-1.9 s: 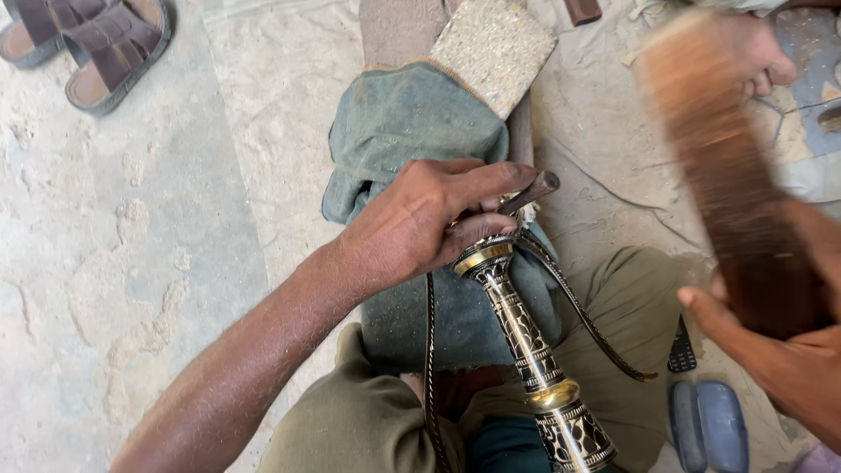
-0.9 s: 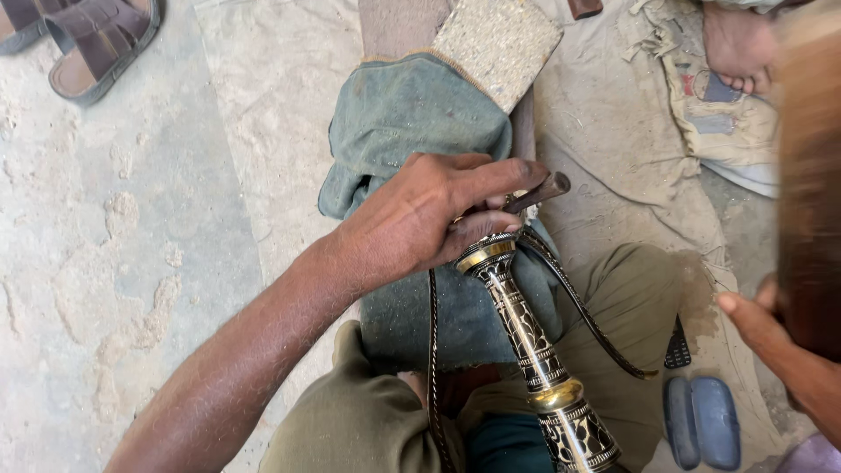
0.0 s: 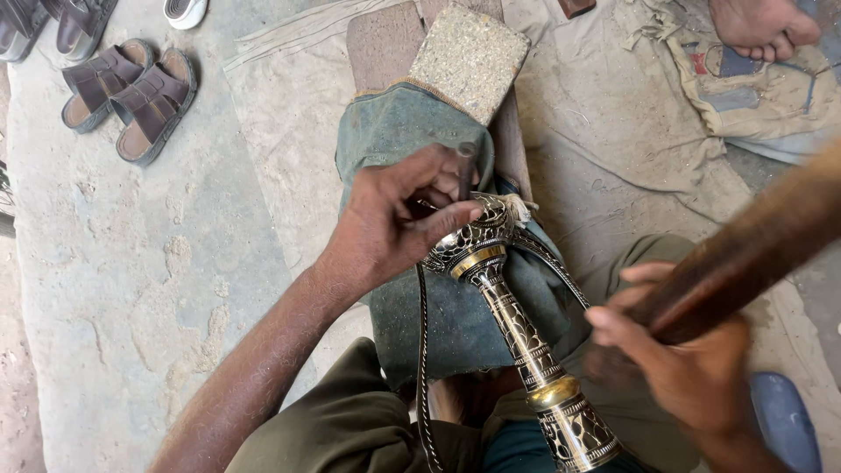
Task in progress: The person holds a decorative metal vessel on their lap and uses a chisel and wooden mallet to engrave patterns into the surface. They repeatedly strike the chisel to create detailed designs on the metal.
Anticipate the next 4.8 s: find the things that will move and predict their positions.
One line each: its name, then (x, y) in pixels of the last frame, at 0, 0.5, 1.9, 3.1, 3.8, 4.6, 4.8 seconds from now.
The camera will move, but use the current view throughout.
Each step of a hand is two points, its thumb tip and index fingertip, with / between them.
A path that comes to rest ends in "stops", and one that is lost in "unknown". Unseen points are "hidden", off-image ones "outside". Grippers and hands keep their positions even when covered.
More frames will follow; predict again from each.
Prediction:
engraved black and brass metal vessel: (513, 323) (513, 323) (513, 323) (513, 323) (536, 333) (532, 313) (523, 310)
small steel chisel: (465, 173) (494, 174) (520, 178) (495, 439) (560, 449) (373, 136) (374, 139)
flat wooden mallet: (729, 269) (713, 183) (809, 322) (642, 367) hidden hidden hidden
left hand: (473, 212)/(460, 187) (501, 217)/(485, 193) (507, 220)/(511, 182) (439, 415)/(439, 401) outside (374, 152)/(369, 159) (378, 157)/(375, 165)
right hand: (612, 315)/(634, 280) (717, 274)/(724, 229) (741, 254)/(743, 247) (695, 399)/(698, 366) (618, 353)/(610, 321) (618, 389)/(586, 351) (613, 401)/(583, 355)

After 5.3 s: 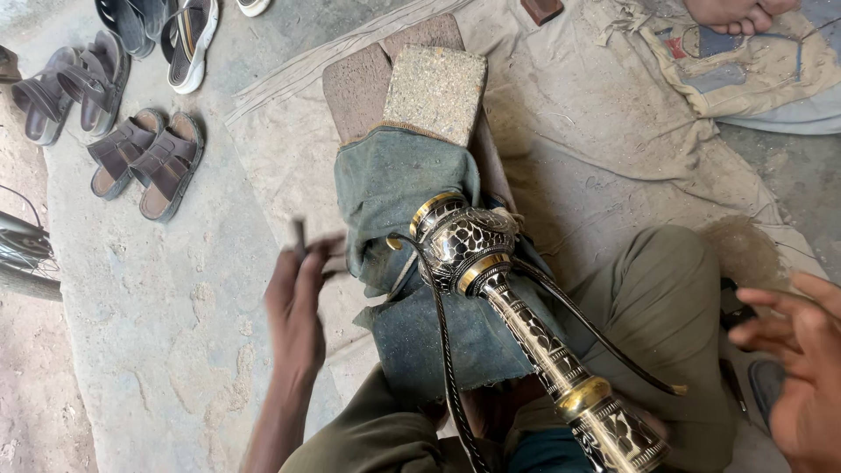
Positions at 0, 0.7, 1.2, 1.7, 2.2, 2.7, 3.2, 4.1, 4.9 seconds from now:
small steel chisel: (300, 242) (289, 286) (463, 231) (484, 240) (473, 243) (484, 239) (483, 243) (475, 243) (459, 258)
flat wooden mallet: hidden hidden hidden outside (671, 260) (755, 203) (704, 253) (709, 245) (657, 263)
left hand: (311, 263)/(330, 256) (323, 305)/(325, 285) (457, 268)/(457, 242) (470, 271)/(489, 217) (467, 271)/(487, 219) (470, 274)/(491, 219) (469, 275)/(493, 223) (472, 272)/(487, 222) (462, 279)/(473, 235)
right hand: (771, 314)/(746, 283) (604, 360)/(595, 342) (803, 361)/(812, 333) (772, 340)/(796, 322) (708, 323)/(737, 292) (717, 322)/(745, 295) (714, 312)/(755, 290) (735, 297)/(758, 286) (700, 335)/(721, 318)

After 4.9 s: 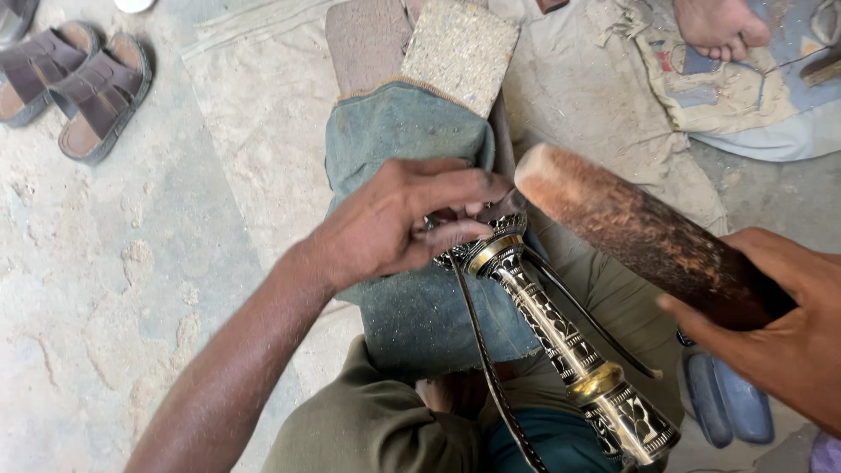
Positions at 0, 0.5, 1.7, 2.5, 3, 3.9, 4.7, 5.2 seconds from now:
small steel chisel: (499, 210) (515, 193) (529, 201) (528, 199) (519, 206) (512, 220) (534, 215) (530, 216)
flat wooden mallet: (653, 240) (736, 237) (663, 241) (698, 222) (660, 249) (599, 234) (708, 240) (652, 268)
left hand: (502, 232)/(517, 188) (518, 228)/(509, 193) (525, 230)/(534, 179) (524, 232)/(530, 181) (516, 231)/(521, 186) (514, 244)/(532, 197) stops
right hand: (686, 306)/(705, 292) (682, 344)/(707, 278) (690, 310)/(720, 208) (693, 308)/(706, 211) (694, 310)/(722, 206) (649, 312)/(669, 214) (680, 333)/(685, 248) (675, 333)/(699, 244)

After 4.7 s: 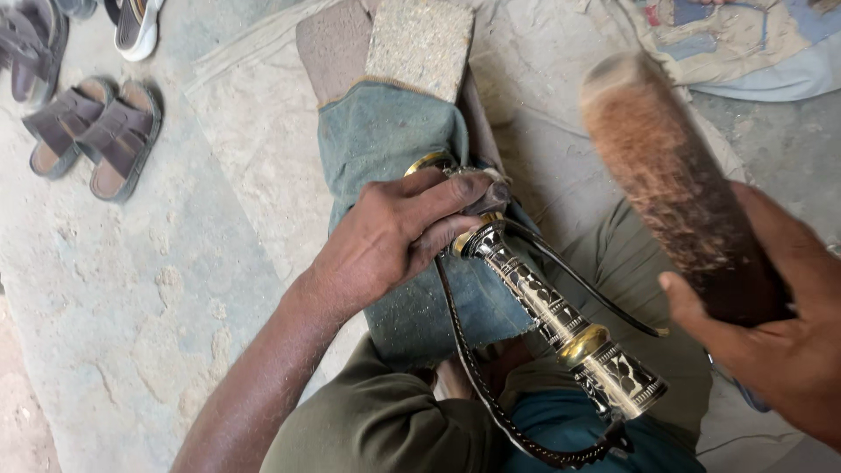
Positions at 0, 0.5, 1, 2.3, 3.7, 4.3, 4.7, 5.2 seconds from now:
small steel chisel: (488, 201) (486, 203) (476, 210) (479, 234) (457, 182) stops
flat wooden mallet: (683, 197) (629, 235) (623, 245) (624, 269) (634, 194) (661, 164) (699, 126) (636, 186)
left hand: (476, 227)/(489, 182) (474, 228)/(487, 184) (474, 231)/(486, 189) (474, 245)/(489, 216) (461, 214)/(460, 161) (461, 215)/(461, 161) (459, 217)/(461, 162) (463, 216)/(468, 166)
right hand: (671, 298)/(660, 209) (665, 299)/(670, 203) (665, 299)/(667, 214) (663, 320)/(684, 231) (687, 229)/(688, 184) (695, 230)/(699, 213) (697, 239)/(708, 192) (682, 230)/(682, 176)

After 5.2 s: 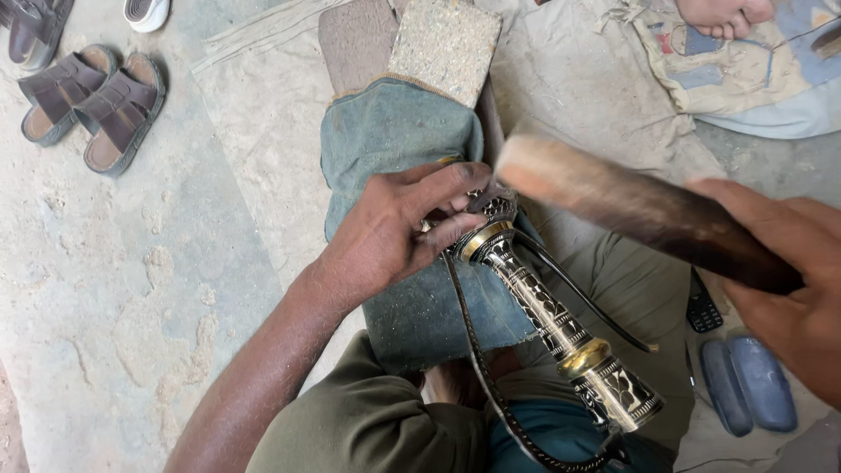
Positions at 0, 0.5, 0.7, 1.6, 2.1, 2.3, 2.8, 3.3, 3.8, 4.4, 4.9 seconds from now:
small steel chisel: (485, 196) (492, 189) (492, 194) (258, 362) (475, 161) (518, 174) (530, 186) (537, 204) stops
flat wooden mallet: (647, 213) (766, 148) (747, 145) (678, 254) (667, 250) (666, 250) (726, 188) (630, 234) (698, 213) (655, 224) (683, 208)
left hand: (482, 227)/(491, 178) (483, 226)/(493, 177) (482, 226)/(492, 180) (281, 385)/(275, 361) (473, 201)/(476, 162) (511, 201)/(526, 164) (523, 216)/(539, 179) (530, 226)/(551, 191) (525, 223)/(547, 184) stops
right hand: (689, 261)/(692, 208) (704, 252)/(717, 212) (701, 256)/(712, 219) (645, 270)/(659, 258) (636, 266)/(645, 254) (639, 269)/(647, 256) (665, 277)/(672, 257) (677, 276)/(683, 236) (674, 269)/(687, 221) (669, 271)/(685, 231) (670, 269)/(687, 229)

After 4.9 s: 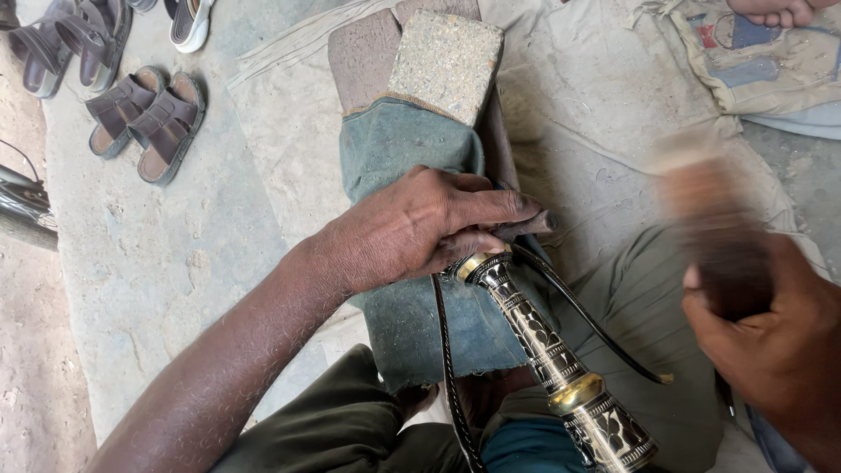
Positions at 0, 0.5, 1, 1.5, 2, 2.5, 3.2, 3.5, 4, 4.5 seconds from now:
flat wooden mallet: (714, 230) (682, 240) (732, 227) (774, 254) (790, 257) (704, 234) (773, 216) (679, 236) (755, 208) (700, 228)
right hand: (695, 299)/(717, 254) (693, 297)/(712, 259) (691, 294)/(709, 255) (693, 273)/(707, 254) (704, 276)/(732, 253) (685, 290)/(710, 264) (703, 296)/(723, 259) (692, 284)/(709, 247) (691, 274)/(704, 244) (705, 282)/(721, 242)

